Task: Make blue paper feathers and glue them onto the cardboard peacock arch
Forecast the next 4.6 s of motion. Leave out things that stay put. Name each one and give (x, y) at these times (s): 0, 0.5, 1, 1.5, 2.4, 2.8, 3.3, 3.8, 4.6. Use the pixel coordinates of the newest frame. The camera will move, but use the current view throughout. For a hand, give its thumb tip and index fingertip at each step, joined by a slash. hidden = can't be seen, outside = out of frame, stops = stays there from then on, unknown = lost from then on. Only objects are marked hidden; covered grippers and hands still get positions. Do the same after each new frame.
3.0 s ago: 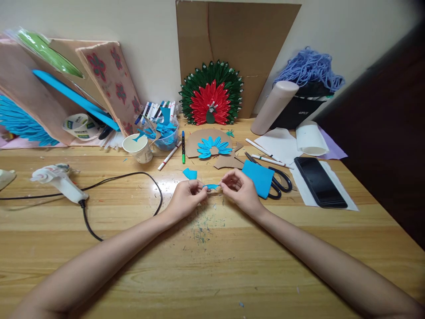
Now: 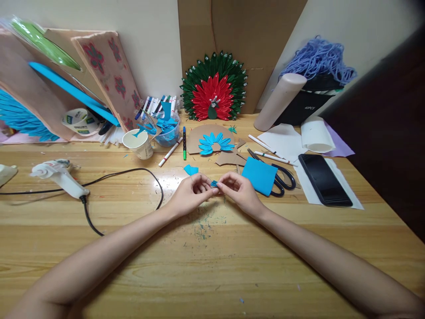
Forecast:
right hand: (217, 185)/(219, 185) (216, 187)/(218, 187) (215, 187)/(217, 187) (215, 188)/(218, 188) (218, 190)/(216, 190) (219, 192)/(214, 193) (217, 188)/(218, 186) (218, 192)/(217, 192) (218, 186)/(216, 183)

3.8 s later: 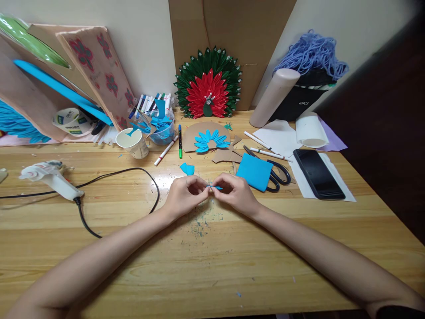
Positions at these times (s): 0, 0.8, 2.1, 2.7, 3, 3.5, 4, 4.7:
left hand: (211, 190)/(208, 190) (209, 186)/(206, 187) (208, 181)/(206, 188) (207, 182)/(205, 189) (209, 183)/(206, 189) (210, 184)/(208, 188) (209, 187)/(208, 188) (212, 188)/(209, 189)
right hand: (213, 189)/(213, 190) (214, 183)/(212, 181) (213, 188)/(212, 187) (214, 188)/(212, 188) (215, 189)/(212, 189) (216, 187)/(216, 187) (214, 187)/(214, 184) (216, 190)/(211, 189)

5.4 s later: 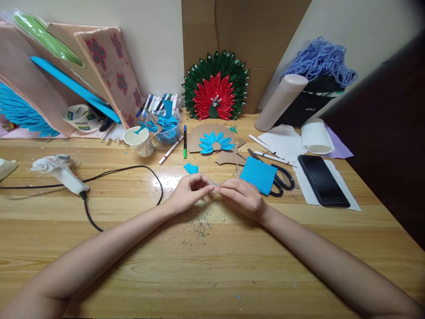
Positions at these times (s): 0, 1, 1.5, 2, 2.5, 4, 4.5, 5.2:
right hand: (223, 194)/(215, 192) (219, 189)/(220, 189) (219, 189)/(219, 190) (218, 190)/(219, 190) (219, 190)/(219, 190) (215, 186)/(217, 186) (215, 188)/(216, 183) (216, 191)/(220, 187)

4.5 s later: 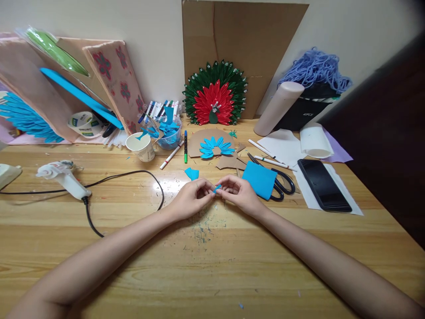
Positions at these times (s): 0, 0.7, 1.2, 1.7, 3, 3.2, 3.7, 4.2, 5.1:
small pleated blue paper feather: (216, 189) (217, 193) (218, 190) (216, 189) (214, 187) (215, 188) (216, 189) (217, 184) (170, 187)
left hand: (216, 195)/(216, 193) (216, 192)/(216, 196) (215, 191)/(214, 195) (215, 189)/(213, 193) (214, 188)/(212, 184) (215, 189)/(214, 186) (215, 189)/(213, 187) (212, 181)/(212, 187) (162, 189)/(168, 202)
right hand: (216, 193)/(217, 187) (217, 195)/(221, 192) (216, 196)/(219, 192) (218, 189)/(220, 188) (217, 189)/(218, 191) (219, 186)/(220, 191) (220, 185)/(223, 186) (225, 187)/(228, 184) (227, 191)/(223, 189)

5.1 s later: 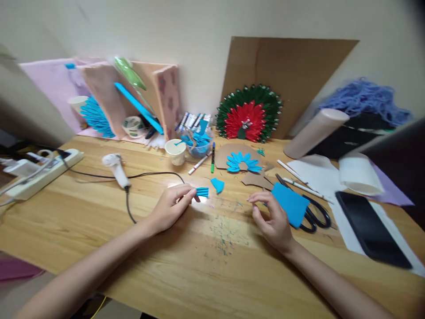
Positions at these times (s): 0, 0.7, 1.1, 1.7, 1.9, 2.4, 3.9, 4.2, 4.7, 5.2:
small pleated blue paper feather: (202, 191) (91, 189) (96, 191) (97, 193) (96, 193) (96, 192) (98, 193) (89, 190) (104, 173) (248, 118)
white hot glue gun: (116, 167) (116, 172) (118, 183) (118, 191) (118, 192) (122, 189) (121, 189) (125, 179) (117, 168) (125, 164)
left hand: (196, 192)/(198, 205) (84, 190)/(92, 192) (89, 191)/(96, 193) (91, 192)/(97, 195) (91, 193)/(97, 195) (91, 192)/(97, 195) (93, 193)/(99, 194) (82, 191)/(89, 192) (92, 174)/(100, 178) (239, 110)/(234, 124)
right hand: (254, 207)/(250, 204) (111, 182)/(118, 178) (117, 195)/(118, 195) (121, 202)/(123, 207) (121, 202)/(122, 206) (126, 199)/(129, 203) (127, 198)/(130, 202) (128, 187)/(129, 190) (129, 180)/(133, 175) (281, 135)/(283, 123)

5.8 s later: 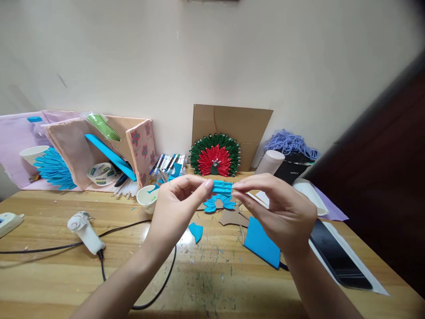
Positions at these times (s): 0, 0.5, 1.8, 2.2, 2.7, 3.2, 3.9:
small pleated blue paper feather: (222, 188) (222, 188) (224, 189) (224, 191) (223, 191) (225, 192) (228, 195)
left hand: (214, 183)/(214, 190) (215, 184)/(215, 191) (215, 185)/(217, 191) (217, 185)/(217, 189) (216, 186)/(217, 189) (219, 187)/(220, 192) (221, 189)/(222, 194)

